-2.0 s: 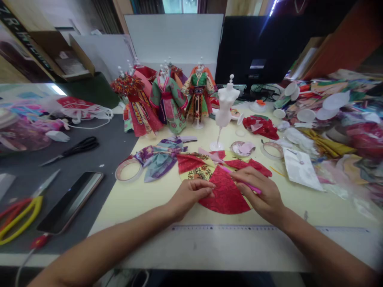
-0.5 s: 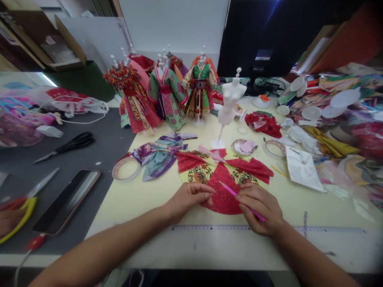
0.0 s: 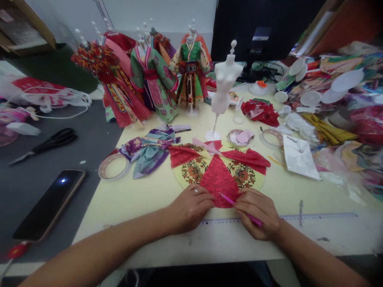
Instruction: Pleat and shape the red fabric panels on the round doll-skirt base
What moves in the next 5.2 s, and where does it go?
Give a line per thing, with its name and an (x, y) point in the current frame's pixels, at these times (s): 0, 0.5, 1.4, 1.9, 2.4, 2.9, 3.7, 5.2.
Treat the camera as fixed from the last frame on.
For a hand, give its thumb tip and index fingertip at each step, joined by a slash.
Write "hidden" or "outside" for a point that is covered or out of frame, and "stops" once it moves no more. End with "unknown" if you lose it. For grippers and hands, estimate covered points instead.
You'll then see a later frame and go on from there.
pink pen-shaped craft tool: (241, 210) (238, 210) (237, 210) (237, 210) (237, 210) (241, 210) (233, 189) (229, 185)
left hand: (208, 207)/(217, 208) (208, 207)/(217, 208) (209, 206)/(216, 207) (209, 206)/(215, 209) (209, 206)/(214, 208) (210, 208)/(213, 208) (216, 197)/(217, 197) (217, 192)/(217, 192)
right hand: (240, 212)/(234, 210) (236, 212)/(232, 210) (236, 212)/(230, 211) (235, 213)/(231, 211) (235, 212)/(231, 211) (239, 212)/(234, 212) (235, 204)/(229, 198) (230, 199)/(226, 196)

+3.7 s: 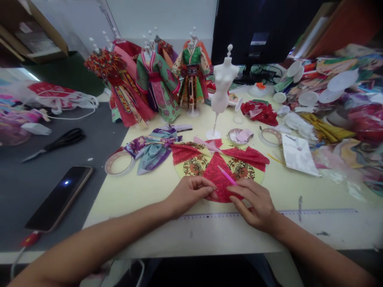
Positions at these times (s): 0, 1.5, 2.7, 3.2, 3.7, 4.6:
pink pen-shaped craft tool: (232, 182) (228, 178) (227, 184) (226, 184) stops
right hand: (234, 197)/(228, 190) (229, 192)/(225, 189) (225, 197)/(225, 196) (226, 197)/(223, 196) (227, 197)/(221, 193) (225, 197)/(220, 191)

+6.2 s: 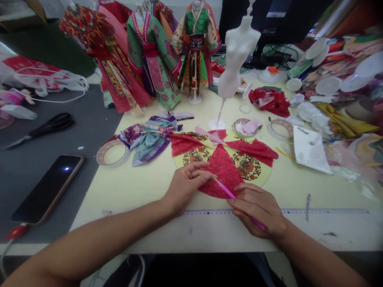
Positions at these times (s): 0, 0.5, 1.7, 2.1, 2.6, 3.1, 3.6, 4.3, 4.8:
pink pen-shaped craft tool: (240, 203) (241, 205) (252, 212) (253, 216) (254, 220) (248, 219) (249, 216) (252, 220) (251, 221)
left hand: (212, 173)/(209, 165) (211, 173)/(209, 165) (218, 200)/(226, 199) (222, 212)/(230, 208) (221, 213)/(229, 208) (229, 248)/(234, 239) (223, 222)/(233, 214) stops
right hand: (235, 210)/(229, 205) (236, 209)/(230, 205) (249, 216)/(242, 211) (250, 220)/(244, 218) (253, 228)/(246, 224) (250, 230)/(241, 226) (248, 222)/(241, 219) (253, 229)/(244, 225) (251, 229)/(242, 226)

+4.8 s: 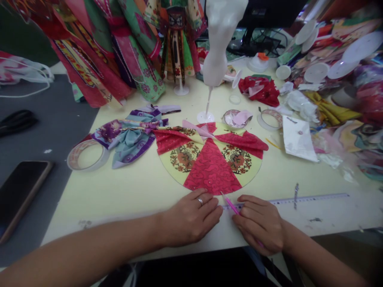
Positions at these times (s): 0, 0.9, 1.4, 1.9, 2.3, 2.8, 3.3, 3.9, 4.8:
pink pen-shaped craft tool: (241, 217) (254, 215) (243, 189) (218, 182) (215, 184) (215, 185) (220, 180) stops
left hand: (216, 219)/(222, 210) (217, 213)/(223, 201) (209, 199)/(212, 196) (212, 202)/(208, 201) (209, 204)/(206, 202) (208, 206)/(206, 204) (212, 206)/(211, 194) (208, 199)/(210, 200) (210, 200)/(211, 202)
right hand: (242, 225)/(233, 223) (251, 221)/(244, 218) (242, 205)/(233, 197) (221, 203)/(216, 202) (216, 203)/(214, 204) (218, 202)/(217, 207) (219, 199)/(220, 204) (219, 201)/(216, 200) (219, 198)/(215, 199)

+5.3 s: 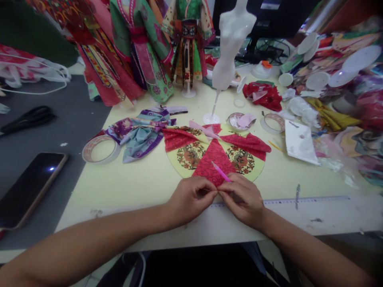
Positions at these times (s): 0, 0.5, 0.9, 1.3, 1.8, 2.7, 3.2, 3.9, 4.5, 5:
pink pen-shaped craft tool: (225, 176) (223, 176) (230, 174) (229, 173) (224, 180) (227, 174) (237, 192) (233, 198) (240, 199) (237, 211)
tiny rhinestone strip: (218, 191) (219, 195) (217, 185) (204, 175) (202, 175) (201, 168) (196, 162) (196, 162) (193, 160) hidden
left hand: (214, 193)/(216, 196) (215, 196)/(216, 201) (214, 181)/(214, 183) (213, 178)/(210, 176) (212, 181)/(207, 173) (211, 178)/(204, 167) (208, 173)/(201, 161) (207, 173)/(200, 161) (204, 168)/(200, 158) (198, 161)/(194, 150)
right hand: (223, 193)/(219, 192) (222, 194)/(225, 199) (226, 188)/(223, 191) (226, 188)/(218, 180) (221, 196)/(213, 182) (221, 194)/(215, 178) (234, 200)/(227, 185) (232, 202)/(225, 194) (238, 200)/(230, 195) (234, 210)/(227, 210)

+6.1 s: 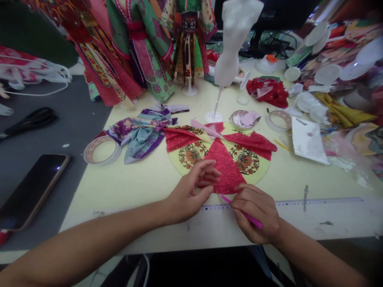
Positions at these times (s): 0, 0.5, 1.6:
pink pen-shaped craft tool: (242, 211) (242, 211) (252, 209)
left hand: (214, 188)/(216, 164) (213, 205)/(227, 171) (209, 179)/(208, 156)
right hand: (237, 209)/(232, 211) (237, 208)/(232, 210) (247, 210)/(239, 207)

